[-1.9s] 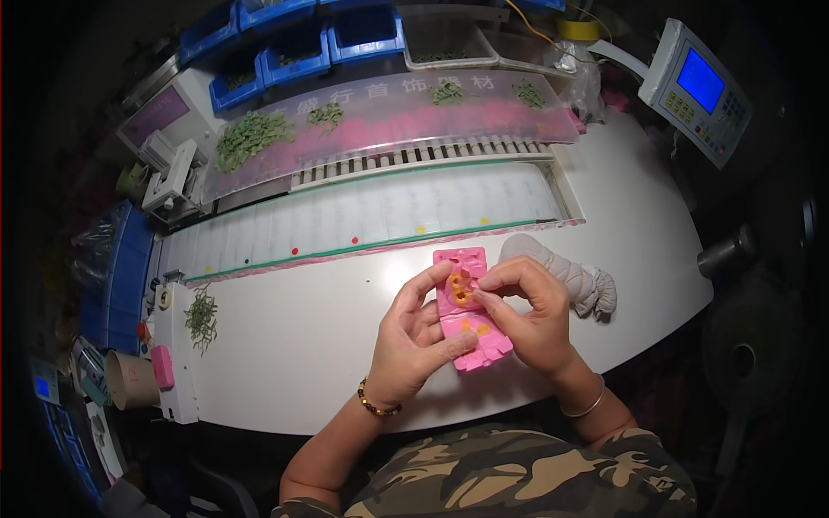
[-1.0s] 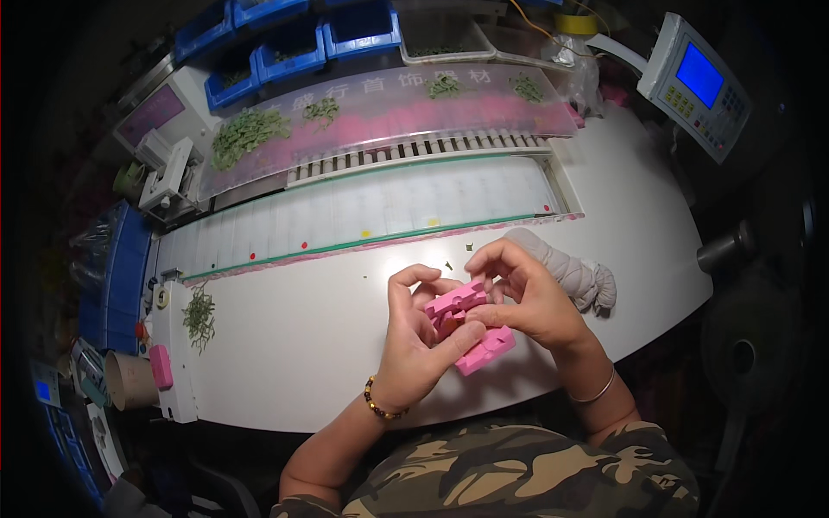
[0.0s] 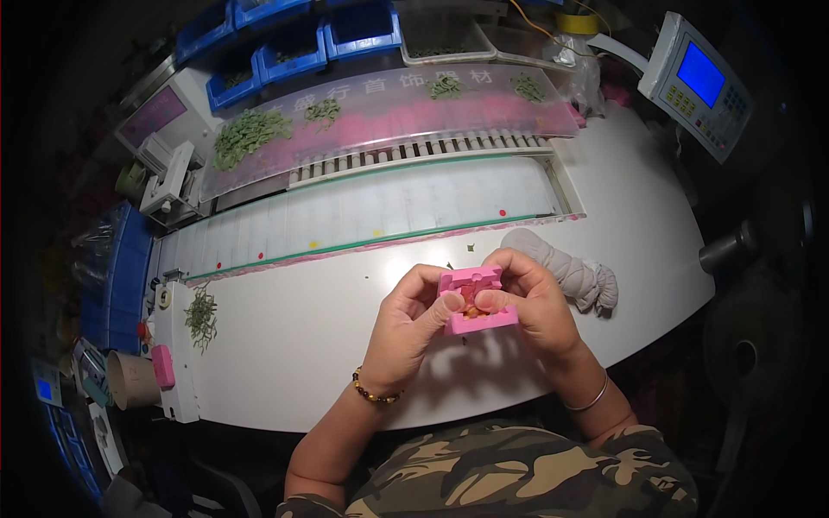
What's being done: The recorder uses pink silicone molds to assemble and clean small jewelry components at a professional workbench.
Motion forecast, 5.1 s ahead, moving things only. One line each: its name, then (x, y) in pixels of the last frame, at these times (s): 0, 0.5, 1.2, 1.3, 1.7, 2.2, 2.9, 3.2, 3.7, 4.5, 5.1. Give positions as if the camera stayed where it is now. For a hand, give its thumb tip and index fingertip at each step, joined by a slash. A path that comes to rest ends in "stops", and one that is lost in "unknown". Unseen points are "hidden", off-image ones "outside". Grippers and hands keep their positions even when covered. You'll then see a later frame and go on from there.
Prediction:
pink silicone mold: (475, 300) (467, 299) (469, 321) (453, 312) (458, 309) (476, 316) (466, 318) (457, 315) (454, 314) (451, 309) (459, 339)
left hand: (458, 294)/(452, 288) (442, 278)/(449, 289) (451, 303)/(445, 271) (443, 297)/(437, 266) (446, 299)/(434, 259) (461, 308)/(455, 278) (450, 302)/(442, 274) (448, 308)/(432, 267) (445, 310)/(435, 270) (411, 287)/(436, 272) (451, 363)/(457, 311)
right hand: (478, 298)/(479, 277) (470, 308)/(477, 281) (473, 295)/(479, 276) (467, 300)/(472, 279) (473, 298)/(475, 280) (474, 291)/(467, 276) (466, 301)/(466, 269) (478, 287)/(472, 259) (470, 311)/(471, 287) (466, 296)/(459, 272) (480, 347)/(474, 304)

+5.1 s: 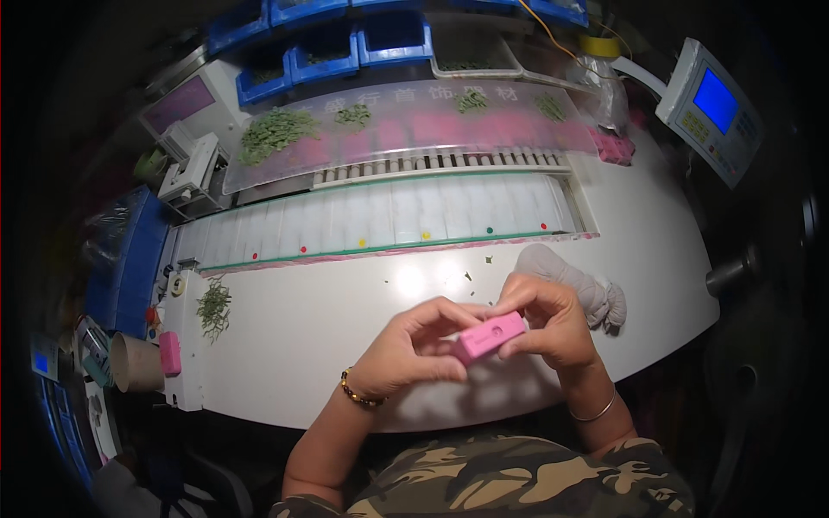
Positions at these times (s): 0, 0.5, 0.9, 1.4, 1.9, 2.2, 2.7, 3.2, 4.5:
pink silicone mold: (491, 337) (303, 219) (302, 207) (281, 210) (281, 210) (281, 210) (281, 210) (218, 224) (205, 220)
left hand: (466, 368)/(474, 319) (336, 234)/(310, 222) (329, 221)/(303, 214) (383, 285)/(350, 302) (384, 287)/(352, 300) (387, 286)/(354, 299) (376, 271)/(347, 288) (232, 233)/(218, 222) (322, 60)/(326, 60)
right hand: (494, 354)/(492, 313) (488, 309)/(489, 265) (498, 308)/(494, 278) (656, 206)/(666, 190) (690, 164)/(702, 153) (690, 167)/(700, 156) (698, 169)/(704, 157) (699, 188)/(703, 177) (561, 361)/(570, 343)

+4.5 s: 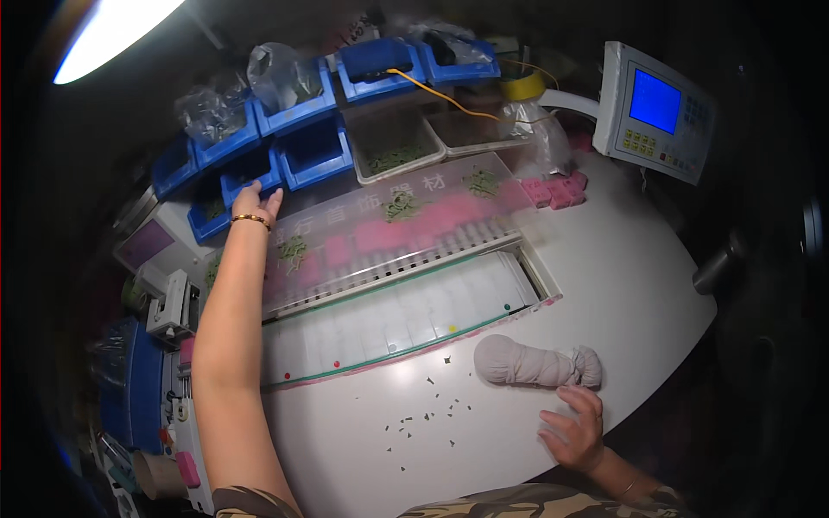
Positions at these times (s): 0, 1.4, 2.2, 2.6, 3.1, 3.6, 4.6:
blue plastic bin: (251, 175) (275, 394) (241, 422) (258, 449) (253, 464) (298, 455) (159, 350)
batch of green wax jewelry pieces: hidden (312, 356) (265, 394) (291, 410) (334, 412) (387, 412) (352, 421)
small green wax scraps: (427, 414) (427, 414) (433, 409) (456, 401) (487, 388) stops
left hand: (257, 180)/(262, 178) (250, 439)/(253, 414) (220, 466)/(224, 442) (234, 466)/(237, 445) (253, 455)/(243, 443) (324, 479)/(312, 470) (133, 374)/(141, 370)
right hand: (543, 430)/(548, 414) (492, 427)/(482, 422) (345, 485)/(320, 431) (430, 419)/(427, 359) (429, 476)/(412, 415) unknown

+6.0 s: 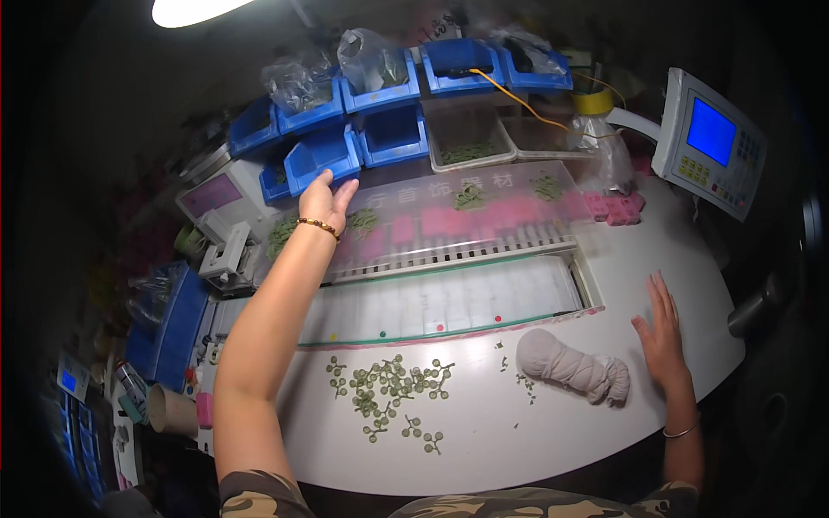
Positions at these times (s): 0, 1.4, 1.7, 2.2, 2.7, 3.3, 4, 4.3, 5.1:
second pink silicone mold: hidden (636, 202) (619, 192) (661, 229) (587, 331) (443, 389) (426, 404) (428, 413) (431, 409)
orange and pink mold insert: hidden hidden hidden hidden hidden (436, 393) (425, 390) (423, 405) (421, 405)
left hand: (327, 167)/(331, 169) (318, 165)/(325, 175) (323, 178)/(331, 197) (309, 292)/(320, 290) (476, 411)/(470, 359) (448, 417)/(438, 355) (397, 353)/(428, 369) (414, 366)/(432, 386) (416, 367)/(414, 356)
right hand: (638, 319)/(652, 278) (638, 212)/(645, 197) (620, 194)/(612, 192) (660, 229)/(662, 222) (578, 363)/(591, 299) (461, 409)/(466, 342) (443, 426)/(440, 396) (443, 411)/(433, 384) (438, 412)/(438, 402)

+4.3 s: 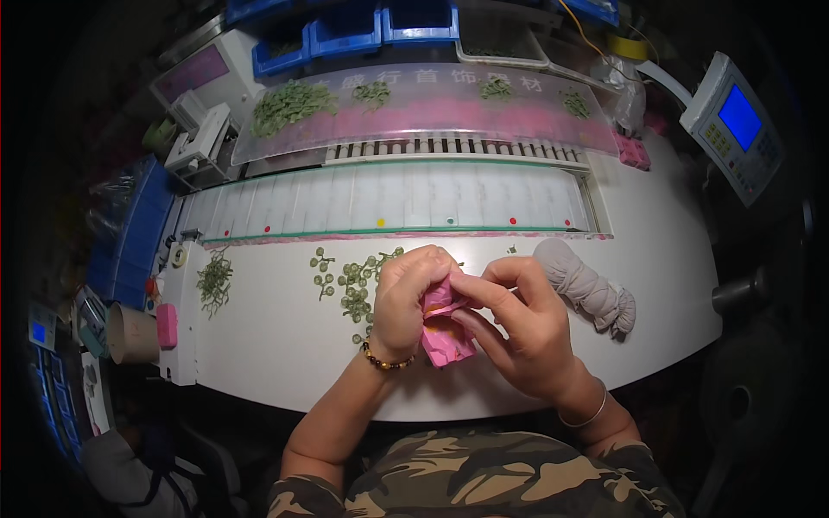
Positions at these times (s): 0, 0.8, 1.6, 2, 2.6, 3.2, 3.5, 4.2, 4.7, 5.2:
second pink silicone mold: (444, 319) (443, 315) (421, 318) (443, 348) (448, 339) (455, 324) (458, 324) (457, 326) (464, 333) (465, 339)
orange and pink mold insert: (442, 308) (438, 308) (487, 281) (490, 301) (489, 285) (483, 257) (481, 271) (464, 278) (468, 290) (498, 288)
green wax jewelry sprig: hidden hidden (489, 281) (490, 301) (490, 291) (487, 250) (488, 258) (478, 265) hidden hidden
left hand: (432, 258)/(450, 286) (429, 261)/(427, 247) (409, 226)/(434, 241) (471, 291)/(473, 289) (472, 285)/(468, 276) (434, 250)/(438, 254) (433, 250)/(440, 255) (430, 250)/(436, 255) (457, 268)/(453, 266) (461, 271)/(460, 274)
right hand: (466, 317)/(464, 280) (457, 318)/(461, 304) (512, 293)/(511, 284) (516, 298)/(512, 287) (505, 281)/(499, 274) (541, 242)/(533, 239) (530, 251)/(518, 244) (507, 269)/(507, 266) (487, 306)/(480, 277) (533, 246)/(518, 249)

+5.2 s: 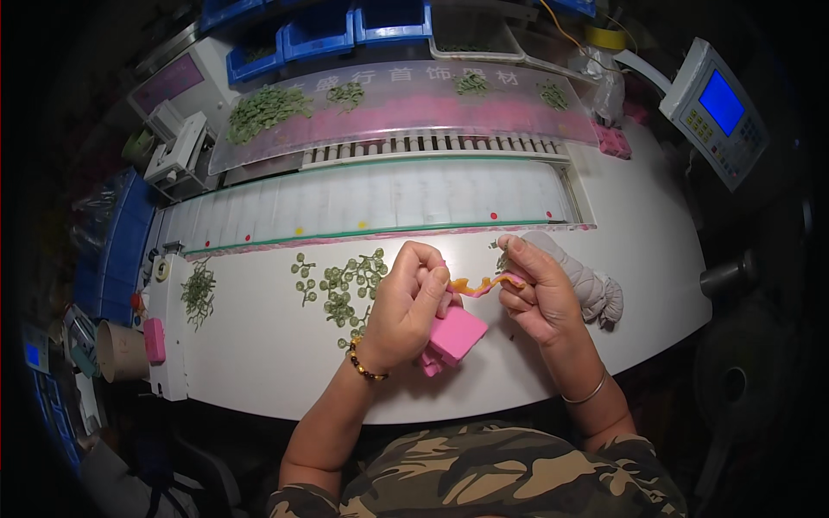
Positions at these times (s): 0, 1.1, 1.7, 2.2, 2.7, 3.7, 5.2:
second pink silicone mold: (451, 338) (445, 351) (442, 347) (439, 340) (366, 292) (414, 283) (453, 280)
orange and pink mold insert: (482, 285) (474, 327) (467, 318) (464, 310) (358, 239) (480, 251) (501, 266)
green wax jewelry sprig: hidden (481, 274) (465, 272) (460, 264) (445, 295) hidden hidden
left hand: (443, 269)/(442, 272) (470, 303)/(472, 287) (460, 288)/(455, 290) (451, 282)/(449, 278) (332, 225)/(351, 213) (370, 231)/(409, 231) (401, 236)/(466, 241)
right hand: (515, 240)/(500, 244) (472, 285)/(475, 263) (485, 264)/(479, 267) (480, 271)/(479, 274) (459, 291)/(462, 285) (494, 264)/(489, 258) (477, 322)/(460, 302)

